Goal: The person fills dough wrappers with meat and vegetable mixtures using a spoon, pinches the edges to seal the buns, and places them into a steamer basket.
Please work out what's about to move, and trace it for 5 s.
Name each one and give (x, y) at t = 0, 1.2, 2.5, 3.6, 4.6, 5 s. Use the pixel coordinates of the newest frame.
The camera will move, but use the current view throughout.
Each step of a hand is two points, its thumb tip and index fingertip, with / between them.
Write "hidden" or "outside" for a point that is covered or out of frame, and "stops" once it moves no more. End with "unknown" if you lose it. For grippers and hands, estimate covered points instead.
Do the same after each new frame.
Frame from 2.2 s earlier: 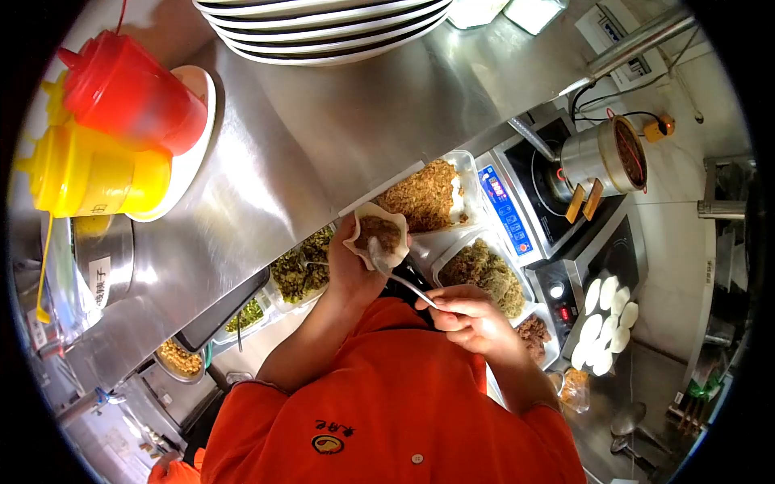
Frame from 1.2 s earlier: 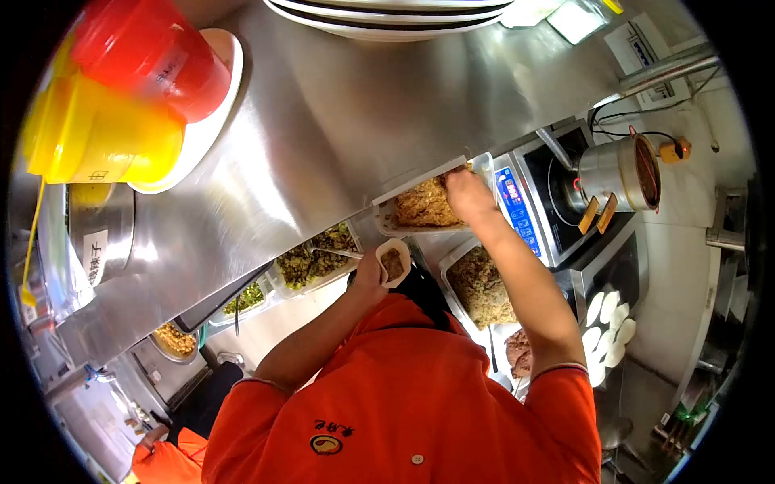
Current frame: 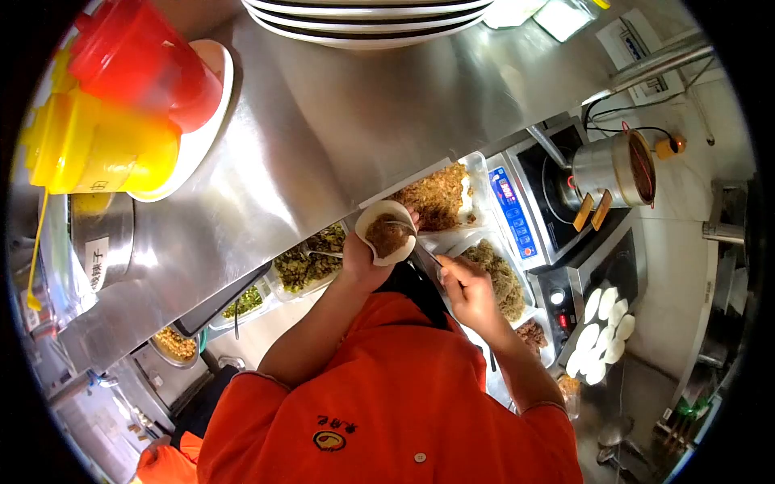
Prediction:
filled dough bun: (386, 234) (390, 247) (394, 241) (390, 240) (396, 250) (392, 255)
metal spoon: (419, 243) (406, 270) (409, 267) (411, 266) (406, 275) (407, 288)
left hand: (369, 211)/(396, 202) (368, 216)/(393, 215) (367, 211)/(394, 208) (367, 214)/(391, 211) (364, 221)/(394, 218) (366, 224)/(390, 220)
right hand: (449, 271)/(439, 253) (436, 296)/(420, 288) (437, 295)/(422, 287) (449, 285)/(431, 289) (435, 302)/(421, 296) (439, 303)/(419, 306)

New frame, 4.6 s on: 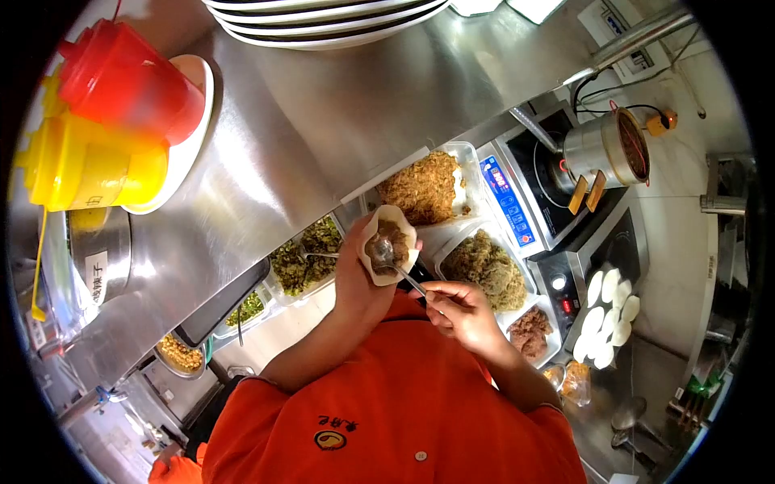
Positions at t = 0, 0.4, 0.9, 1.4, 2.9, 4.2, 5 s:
filled dough bun: (387, 244) (384, 250) (370, 246) (361, 239) (357, 242) (370, 227) (378, 220)
metal spoon: (400, 269) (402, 281) (406, 267) (413, 230) (459, 196) (439, 212) (419, 241)
left hand: (353, 218)/(383, 212) (357, 221)/(380, 215) (353, 221)/(383, 219) (339, 228)/(357, 211) (339, 225)/(355, 213) (349, 206)/(369, 196) (355, 194)/(379, 181)
right hand: (431, 294)/(416, 289) (434, 295)/(415, 299) (449, 288)/(429, 293) (447, 263)/(431, 258) (481, 211)/(478, 200) (462, 239)/(448, 231) (449, 266)/(442, 250)

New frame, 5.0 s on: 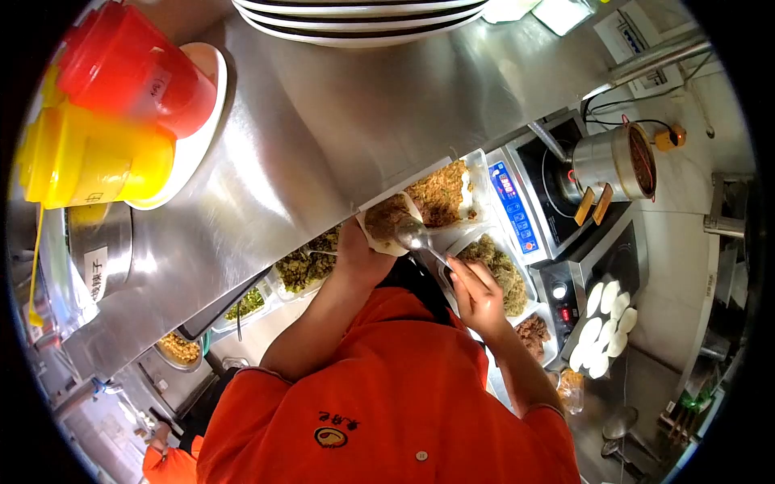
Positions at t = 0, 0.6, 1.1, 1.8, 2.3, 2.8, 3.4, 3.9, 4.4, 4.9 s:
filled dough bun: (387, 224) (404, 234) (400, 247) (391, 239) (382, 244) (394, 256) (397, 268) (397, 272) (397, 274) (385, 277)
metal spoon: (429, 248) (417, 265) (413, 284) (430, 267) (481, 207) (482, 200) stops
left hand: (365, 195)/(390, 184) (371, 207)/(401, 202) (379, 214)/(407, 217) (370, 215)/(398, 209) (363, 227)/(385, 216) (373, 234)/(399, 228) (377, 242)/(399, 239) (388, 246)/(402, 246) (389, 245)/(405, 253) (381, 245)/(402, 251)
right hand: (456, 273)/(450, 256) (442, 291)/(426, 285) (456, 300)/(435, 306) (462, 290)/(442, 291) (488, 233)/(486, 224) (446, 243)/(440, 239) (430, 264)/(432, 258) (422, 267)/(422, 257) (416, 263)/(417, 256) (415, 266)/(416, 259)

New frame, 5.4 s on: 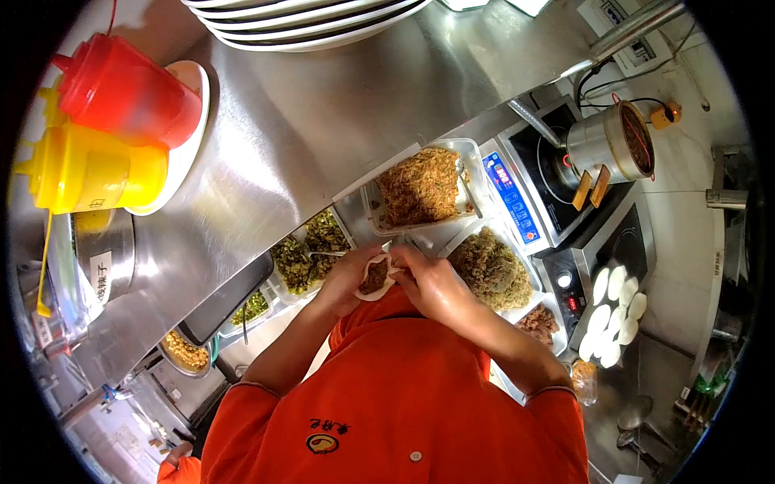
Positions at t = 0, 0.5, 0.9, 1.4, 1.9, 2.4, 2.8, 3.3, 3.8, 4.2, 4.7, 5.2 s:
filled dough bun: (375, 277) (376, 269) (372, 270) (369, 273) (369, 273) (367, 260) (369, 258) (368, 260) (368, 270) (370, 282) stops
left hand: (373, 244)/(391, 252) (367, 241)/(389, 247) (366, 239)/(387, 244) (362, 241)/(383, 248) (360, 240)/(378, 253) (371, 261)/(378, 231) (367, 250)/(378, 231) (368, 263)/(375, 237) (349, 255)/(369, 243) (364, 245)/(379, 257) (366, 241)/(385, 256) (361, 244)/(378, 258)

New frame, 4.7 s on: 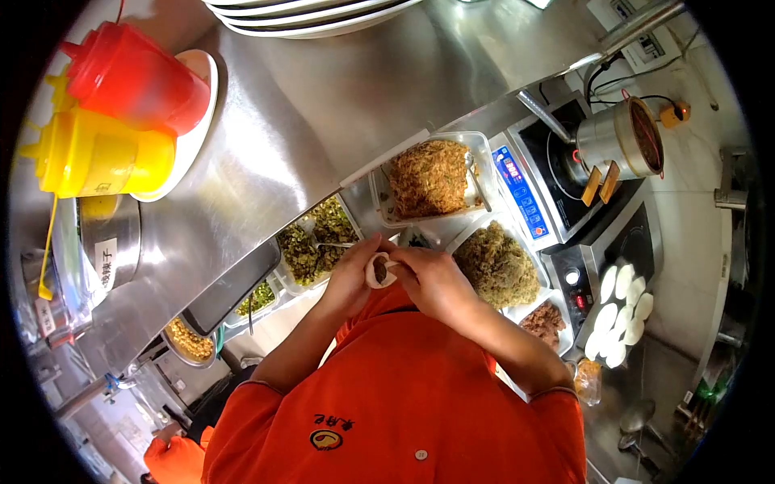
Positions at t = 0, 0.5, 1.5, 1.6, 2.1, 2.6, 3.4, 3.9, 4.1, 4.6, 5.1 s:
left hand: (374, 231)/(393, 247) (369, 234)/(386, 249) (373, 261)/(388, 236) (370, 259)/(385, 235) (364, 237)/(385, 242) (368, 234)/(386, 249) (374, 261)/(389, 238) (373, 258)/(388, 240) (358, 237)/(382, 241) (359, 233)/(387, 248) (365, 232)/(398, 253)
right hand: (399, 267)/(394, 254) (397, 272)/(392, 257) (393, 261)/(393, 252) (393, 261)/(395, 251) (396, 266)/(393, 254) (398, 268)/(394, 253) (397, 264)/(397, 254) (397, 261)/(398, 249) (393, 267)/(393, 255) (400, 275)/(395, 261) (407, 281)/(404, 269)

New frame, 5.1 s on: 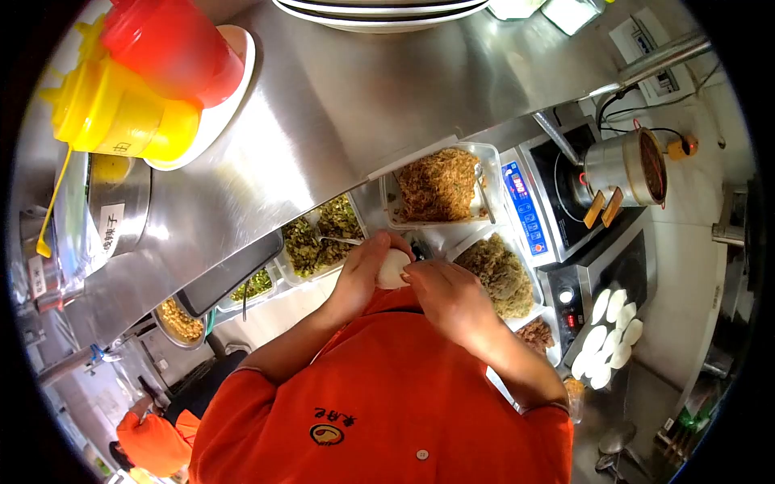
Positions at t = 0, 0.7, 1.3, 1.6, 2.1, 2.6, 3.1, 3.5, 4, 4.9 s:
filled dough bun: (392, 269) (394, 275) (397, 279) (395, 277) (397, 276) (400, 283) (404, 276) (409, 274) (425, 278) (424, 278)
left hand: (378, 228)/(407, 252) (389, 226)/(412, 255) (399, 236)/(410, 263) (392, 232)/(409, 259) (397, 235)/(415, 261) (403, 236)/(423, 266) (400, 230)/(422, 256) (405, 230)/(431, 256) (415, 226)/(445, 257) (417, 229)/(444, 261)
right hand: (414, 280)/(412, 268) (412, 287)/(409, 272) (419, 289)/(412, 276) (407, 294)/(407, 277) (419, 296)/(413, 277) (420, 302)/(409, 283) (427, 296)/(426, 262) (419, 292)/(423, 274) (440, 301)/(446, 275) (446, 301)/(448, 284)

